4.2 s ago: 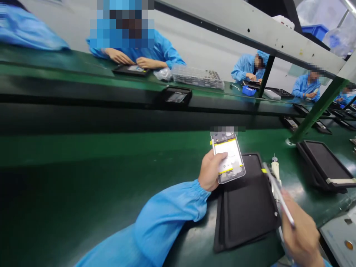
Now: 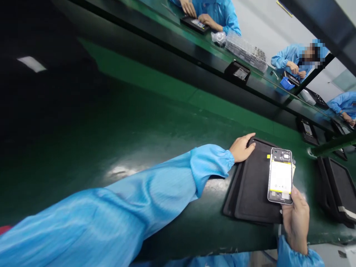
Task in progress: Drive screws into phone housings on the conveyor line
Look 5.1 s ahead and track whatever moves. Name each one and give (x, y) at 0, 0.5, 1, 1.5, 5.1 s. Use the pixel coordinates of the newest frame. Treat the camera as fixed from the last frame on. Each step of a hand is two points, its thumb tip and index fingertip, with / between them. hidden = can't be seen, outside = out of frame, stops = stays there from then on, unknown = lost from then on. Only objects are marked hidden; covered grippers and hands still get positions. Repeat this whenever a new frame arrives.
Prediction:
left hand: (254, 144)/(255, 133) (254, 143)/(254, 133) (253, 143)/(254, 133) (253, 143)/(254, 134) (302, 138)/(297, 136)
right hand: (294, 186)/(288, 181) (297, 187)/(292, 179) (296, 187)/(291, 179) (291, 182)/(282, 177) (300, 205)/(296, 195)

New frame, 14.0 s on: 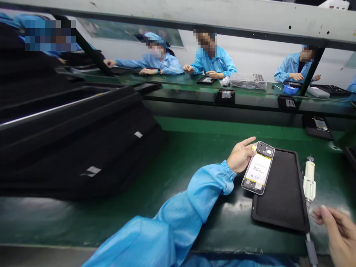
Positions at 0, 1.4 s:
smartphone with exposed white battery: (258, 168) (279, 172)
left hand: (257, 154)/(255, 138) (272, 158)/(272, 141)

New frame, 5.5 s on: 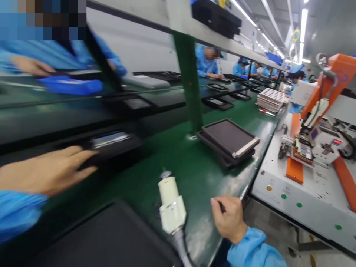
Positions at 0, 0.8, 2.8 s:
smartphone with exposed white battery: (304, 151) hidden (296, 151)
smartphone with exposed white battery: (110, 139) (116, 264) outside
black foam tray: (106, 147) outside outside
left hand: (123, 144)/(116, 152) outside outside/(60, 266)
right hand: (216, 201)/(211, 207) (190, 231)/(195, 219) (296, 176)/(296, 166)

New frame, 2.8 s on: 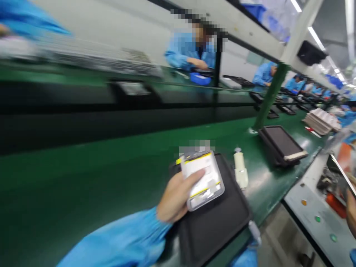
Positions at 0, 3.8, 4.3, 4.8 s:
smartphone with exposed white battery: (344, 175) (209, 202) stops
left hand: (208, 172)/(208, 169) (189, 166)/(193, 161) (190, 165)/(194, 159) (188, 161)/(190, 156)

